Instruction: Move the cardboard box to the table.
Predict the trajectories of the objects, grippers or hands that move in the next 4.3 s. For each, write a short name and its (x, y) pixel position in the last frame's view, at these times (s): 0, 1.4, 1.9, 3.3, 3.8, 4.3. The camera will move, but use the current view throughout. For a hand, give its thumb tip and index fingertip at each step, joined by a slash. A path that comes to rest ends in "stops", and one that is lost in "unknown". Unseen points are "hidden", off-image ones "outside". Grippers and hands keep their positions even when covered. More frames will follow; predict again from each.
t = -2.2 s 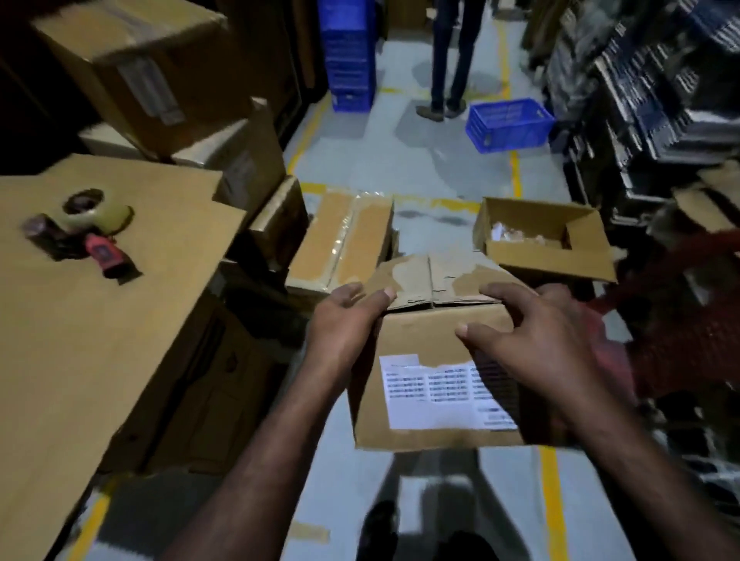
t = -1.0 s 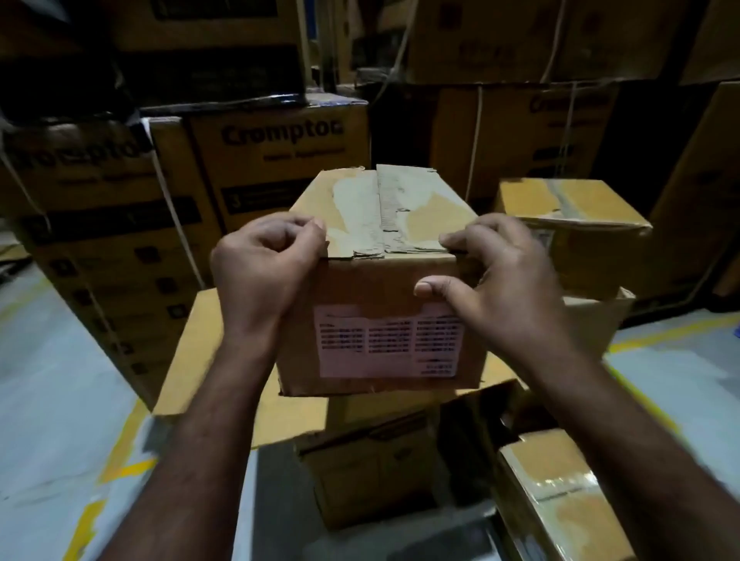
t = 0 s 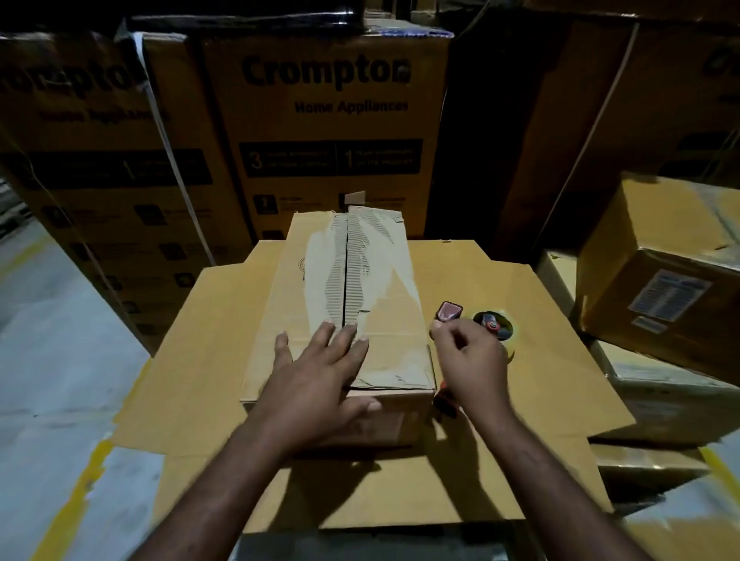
cardboard box with torn top and white label: (345, 324) (368, 340) stops
red-handled tape dispenser with clear tape: (472, 338) (402, 219) (352, 237) (343, 231) (368, 218) (351, 217)
left hand: (382, 395)/(365, 329) (328, 204)/(347, 223) (298, 195)/(324, 227) (320, 232)/(328, 232) (341, 191)/(344, 194) (345, 205)/(345, 205)
right hand: (438, 326)/(437, 344) (381, 254)/(394, 248) (349, 284)/(368, 251) (341, 284)/(346, 228) (352, 264)/(369, 221) (339, 260)/(350, 222)

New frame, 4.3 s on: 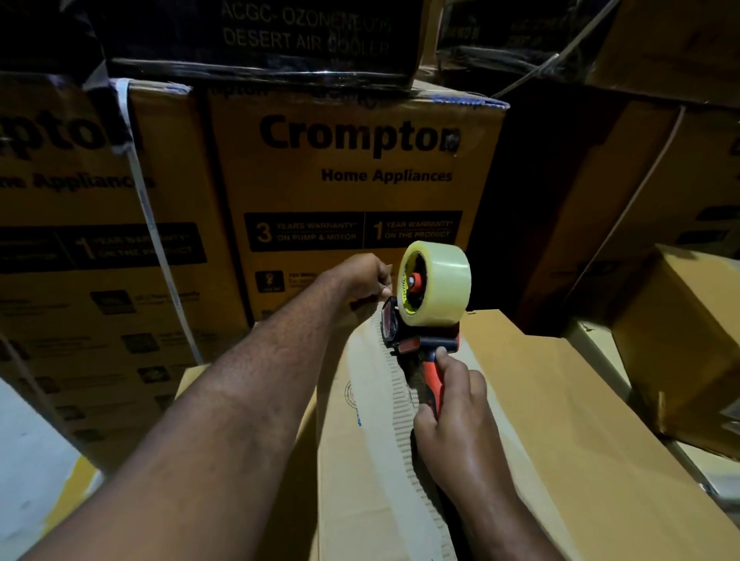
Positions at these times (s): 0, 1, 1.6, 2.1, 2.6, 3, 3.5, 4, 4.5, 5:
red-handled tape dispenser with clear tape: (424, 330) (411, 318) (412, 316) (414, 321) (419, 322) (411, 321) (416, 352) (421, 364) (436, 414) (436, 420)
left hand: (388, 294)/(387, 294) (395, 299)/(392, 295) (377, 300)/(371, 310) (365, 300)/(371, 295) (370, 301)/(379, 295) (376, 304)/(380, 316) (375, 303)/(371, 318) (404, 331)/(407, 313) (403, 329)/(405, 305) (403, 368)/(417, 336)
right hand: (427, 403)/(436, 346) (417, 386)/(414, 332) (421, 375)/(423, 325) (423, 381)/(428, 329) (426, 381)/(431, 330) (420, 382)/(420, 333) (432, 425)/(429, 368) (439, 444)/(435, 382) (459, 509)/(456, 440) (454, 515)/(451, 451)

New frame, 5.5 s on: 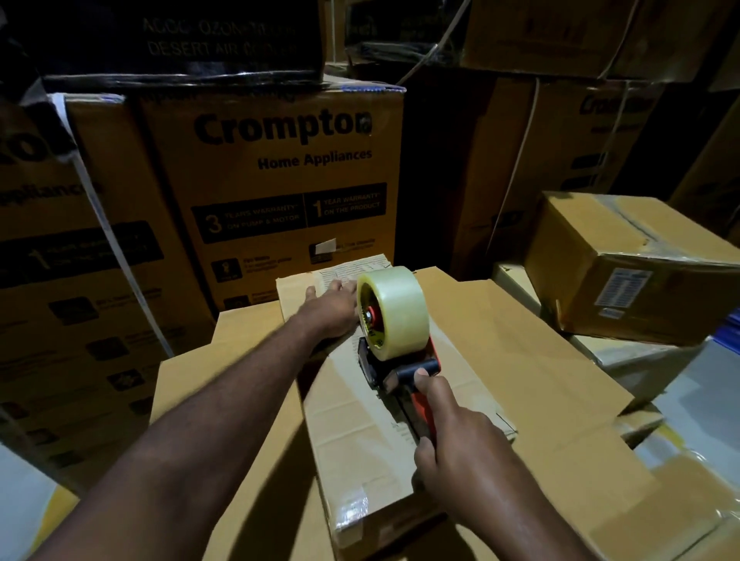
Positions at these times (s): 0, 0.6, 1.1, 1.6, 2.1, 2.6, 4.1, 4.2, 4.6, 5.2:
cardboard box with torn top and white label: (382, 393) (382, 393) (382, 393) (382, 393) (382, 393) (382, 393) (382, 393) (382, 393) (382, 393) (371, 382)
red-handled tape dispenser with clear tape: (398, 356) (432, 402) (434, 411) (466, 468) (480, 490) outside (497, 553) (495, 555) outside (601, 513)
left hand: (368, 313)/(365, 286) (378, 333)/(380, 311) (389, 367)/(393, 334) (398, 365)/(397, 340) (399, 402)/(408, 378) (424, 408)/(413, 370) (427, 497)/(444, 481) (427, 495)/(443, 487) (425, 511)/(438, 452) (447, 473)/(433, 424)
right hand: (425, 426)/(418, 365) (464, 482)/(452, 406) (465, 498)/(458, 417) outside/(499, 481) outside/(513, 500) outside outside outside outside outside/(643, 532)

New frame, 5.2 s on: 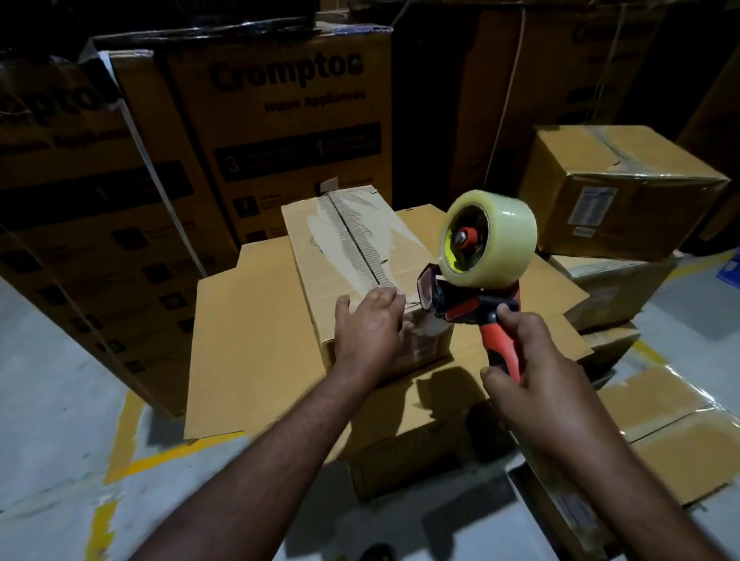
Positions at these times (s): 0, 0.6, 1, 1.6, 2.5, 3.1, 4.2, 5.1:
cardboard box with torn top and white label: (361, 278) (408, 304) (393, 279) (411, 259) stops
red-handled tape dispenser with clear tape: (476, 291) (431, 205) (377, 193) (359, 192) (353, 213) (344, 240) (335, 251) (335, 248)
left hand: (408, 322)/(401, 292) (369, 313)/(382, 307) (367, 288)/(362, 294) (299, 237)/(341, 255) (305, 266)/(315, 253) (286, 254)/(289, 248) (287, 255)/(282, 247) (288, 263)/(288, 268)
right hand: (482, 364)/(500, 299) (442, 277)/(456, 207) (389, 252)/(396, 195) (384, 243)/(377, 193) (392, 262)/(378, 212) (384, 284)/(364, 239) (372, 298)/(348, 246) (372, 283)/(346, 239)

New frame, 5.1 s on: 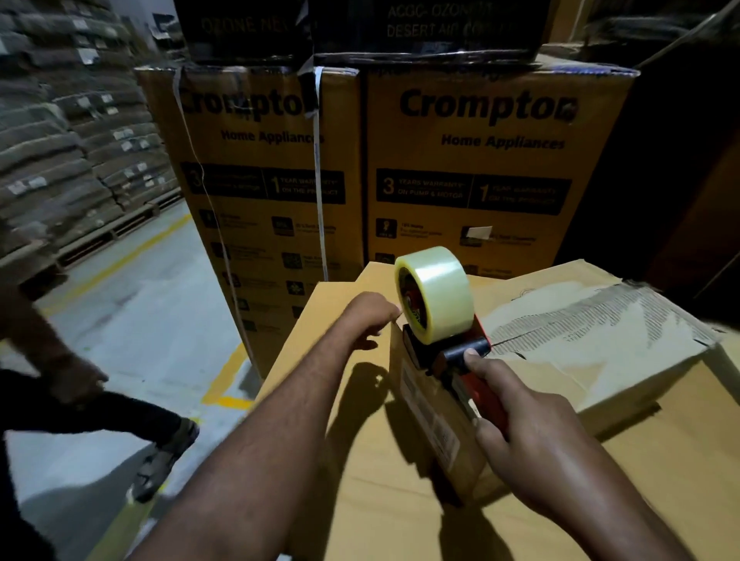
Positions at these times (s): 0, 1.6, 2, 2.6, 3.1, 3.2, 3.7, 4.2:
red-handled tape dispenser with clear tape: (443, 341) (540, 463) (547, 469) (585, 557) (572, 558) (582, 557) (541, 548) outside
left hand: (393, 312)/(392, 317) (452, 370)/(452, 305) (452, 357)/(436, 321) (511, 413)/(498, 335) (510, 411)/(495, 337) (521, 413)/(504, 353) (485, 458)/(498, 397) (485, 443)/(505, 410)
right hand: (471, 409)/(462, 336) outside/(590, 479) outside/(592, 489) outside outside outside outside outside

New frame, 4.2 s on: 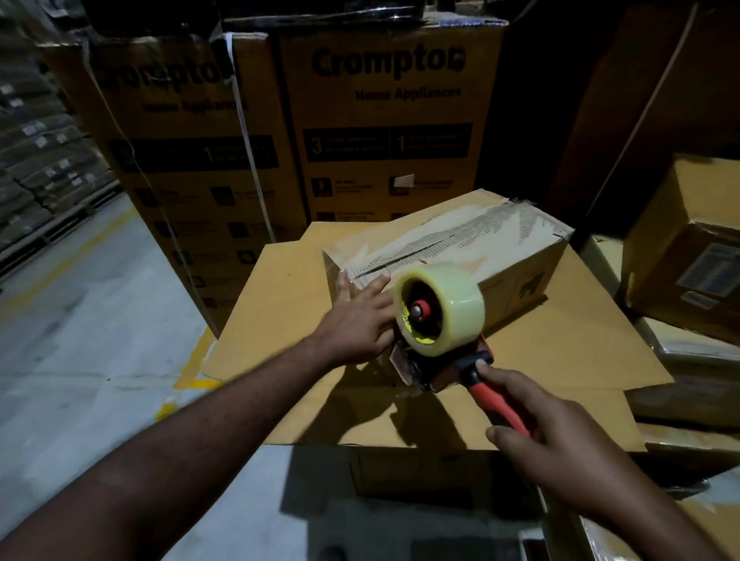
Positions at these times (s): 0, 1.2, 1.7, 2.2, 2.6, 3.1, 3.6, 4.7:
cardboard box with torn top and white label: (453, 278) (433, 264) (452, 262) (452, 262) (452, 262) (452, 262) (459, 264) (449, 324)
red-handled tape dispenser with clear tape: (443, 350) (375, 215) (378, 221) (378, 216) (372, 217) (375, 221) (376, 222) (506, 207)
left hand: (398, 326)/(413, 302) (346, 296)/(339, 277) (351, 251)/(339, 246) (336, 235)/(335, 231) (336, 238)/(346, 239) (348, 286)/(349, 266) (362, 297)/(355, 278) (468, 271)/(459, 277)
right hand: (480, 424)/(473, 356) (362, 268)/(379, 230) (368, 266)/(385, 229) (367, 260)/(384, 225) (364, 263)/(380, 225) (366, 262)/(381, 228) (369, 259)/(381, 230) (491, 251)/(513, 214)

